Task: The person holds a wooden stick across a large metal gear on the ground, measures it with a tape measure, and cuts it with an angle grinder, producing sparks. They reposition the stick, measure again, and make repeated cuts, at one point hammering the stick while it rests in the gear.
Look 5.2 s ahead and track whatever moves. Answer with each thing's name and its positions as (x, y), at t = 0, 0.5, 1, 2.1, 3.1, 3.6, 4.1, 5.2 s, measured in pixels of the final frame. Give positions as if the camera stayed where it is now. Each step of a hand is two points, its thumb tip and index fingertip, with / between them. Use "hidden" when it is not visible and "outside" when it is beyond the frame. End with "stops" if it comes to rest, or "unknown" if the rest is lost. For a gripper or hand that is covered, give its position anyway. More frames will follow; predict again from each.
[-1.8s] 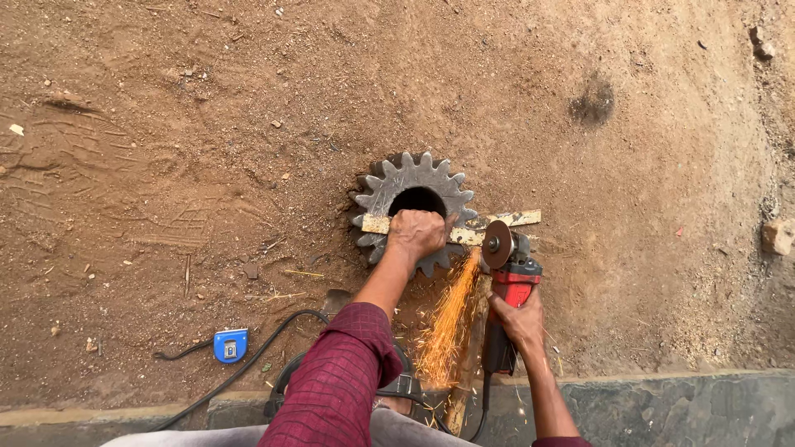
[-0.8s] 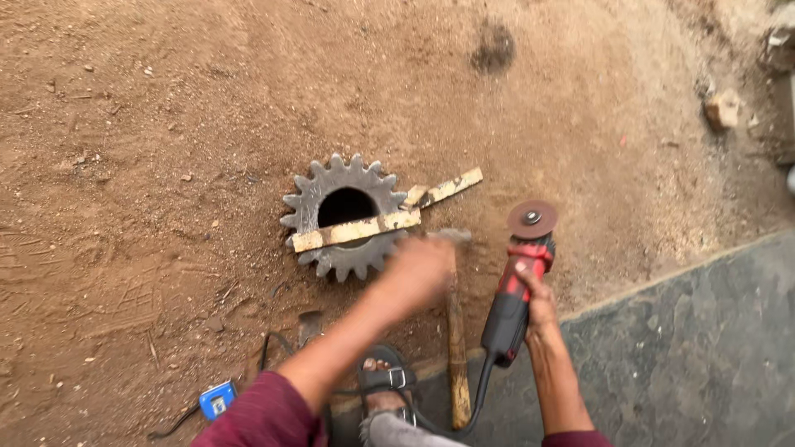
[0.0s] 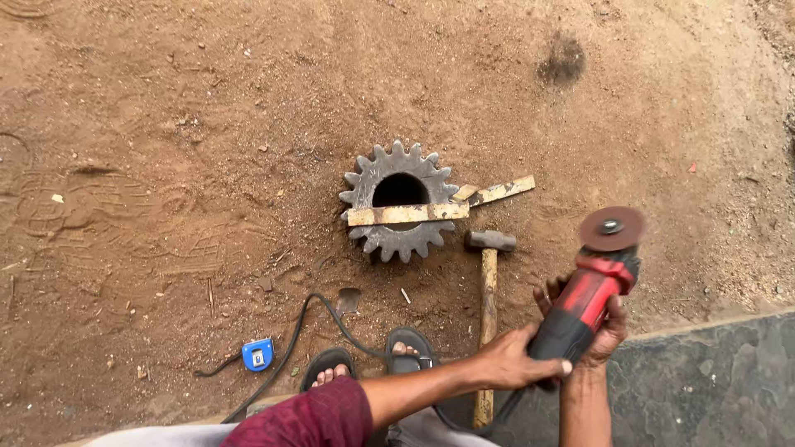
red and black angle grinder: (586, 298) (516, 298) (495, 272) (484, 268) (603, 312) (620, 296) outside outside
left hand: (567, 369)/(549, 341) (339, 238)/(341, 243) (379, 238)/(386, 221) (385, 246)/(392, 223) outside outside (405, 341)/(428, 306) outside
right hand: (610, 298)/(575, 279) (495, 296)/(529, 280) (476, 283)/(513, 261) (474, 284)/(502, 254) (606, 295)/(600, 291) (640, 290)/(610, 269) outside outside

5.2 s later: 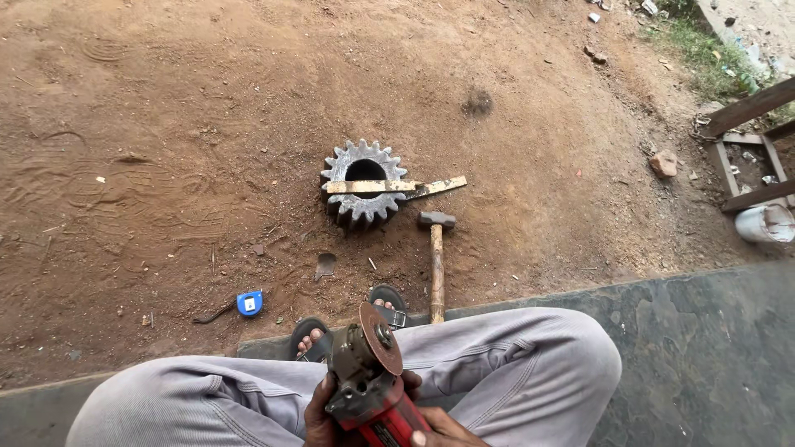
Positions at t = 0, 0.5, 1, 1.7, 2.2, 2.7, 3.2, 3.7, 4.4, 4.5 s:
red and black angle grinder: (383, 416) (406, 407) (693, 208) (501, 248) (446, 253) (439, 251) (447, 244) (435, 264) stops
long yellow strip with dark tip: (370, 186) (370, 186) (370, 186) (370, 186) (385, 206) (388, 209) (381, 216) stops
left hand: (323, 377)/(387, 354) (339, 366)/(402, 348) (634, 383)/(585, 252) (386, 228)/(386, 216) (370, 231)/(369, 221) (364, 244)/(368, 237) (364, 237)/(372, 215) stops
right hand: (420, 432)/(407, 419) (430, 412)/(418, 396) (775, 221)/(663, 171) (482, 249)/(498, 237) (430, 261)/(451, 247) (428, 258)/(443, 243) (433, 251)/(453, 238) (422, 271)/(446, 253) stops

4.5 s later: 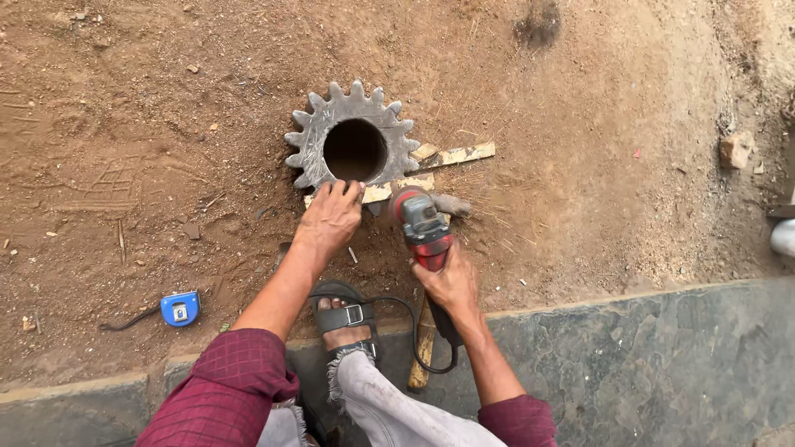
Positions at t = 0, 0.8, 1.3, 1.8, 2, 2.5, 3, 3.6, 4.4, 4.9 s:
red and black angle grinder: (431, 255) (435, 248) (446, 245) (475, 262) (475, 265) (475, 277) (489, 280) (495, 282) (515, 308) (524, 353)
long yellow strip with dark tip: (371, 192) (370, 192) (370, 192) (373, 194) (374, 194) (344, 179) (349, 191) (351, 191) (314, 196) (286, 200)
left hand: (345, 210)/(355, 184) (347, 208)/(352, 188) (344, 208)/(355, 181) (293, 193)/(286, 177) (343, 214)/(335, 190) (301, 200)/(296, 190) (295, 197)/(281, 188) (320, 221)/(303, 195) (324, 187)/(325, 183) (430, 126)/(429, 117)
right hand: (417, 263)/(440, 240) (420, 260)/(444, 234) (428, 252)/(456, 235) (457, 259)/(481, 245) (458, 262)/(481, 250) (459, 272)/(484, 267) (474, 272)/(498, 263) (478, 273)/(505, 266) (503, 298)/(524, 296) (511, 340)/(531, 341)

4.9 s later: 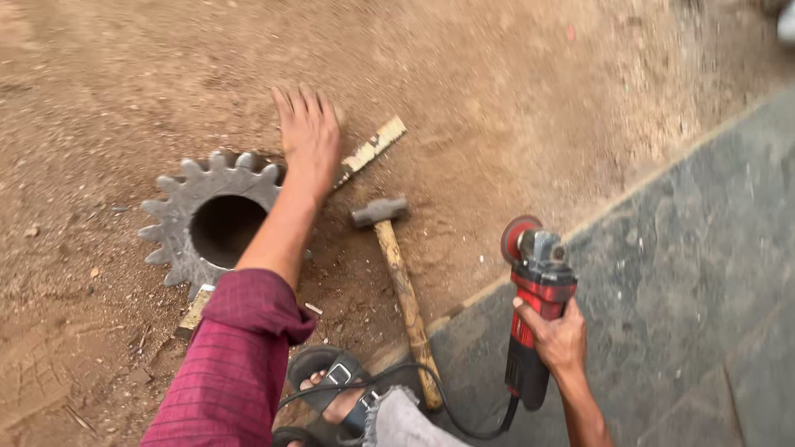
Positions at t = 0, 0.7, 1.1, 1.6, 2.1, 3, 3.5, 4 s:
red and black angle grinder: (538, 310) (539, 305) (519, 267) (521, 278) (483, 261) (380, 226) (391, 207) (429, 215)
long yellow strip with chipped paint: (366, 151) (368, 167) (316, 230) (347, 236) (315, 207) (309, 221) (305, 226) (316, 207)
left hand: (329, 130)/(325, 119) (362, 184)/(353, 184) (326, 243)/(325, 238) (312, 203)/(305, 197) (306, 257)/(293, 257) (319, 280)/(300, 249) (315, 284)/(297, 251) (296, 263)/(293, 248)
right hand: (519, 305)/(542, 293) (525, 296)/(542, 281) (504, 260)/(520, 241) (503, 274)/(517, 253) (463, 270)/(489, 242) (373, 248)/(389, 209) (380, 225)/(397, 185) (407, 227)/(436, 193)

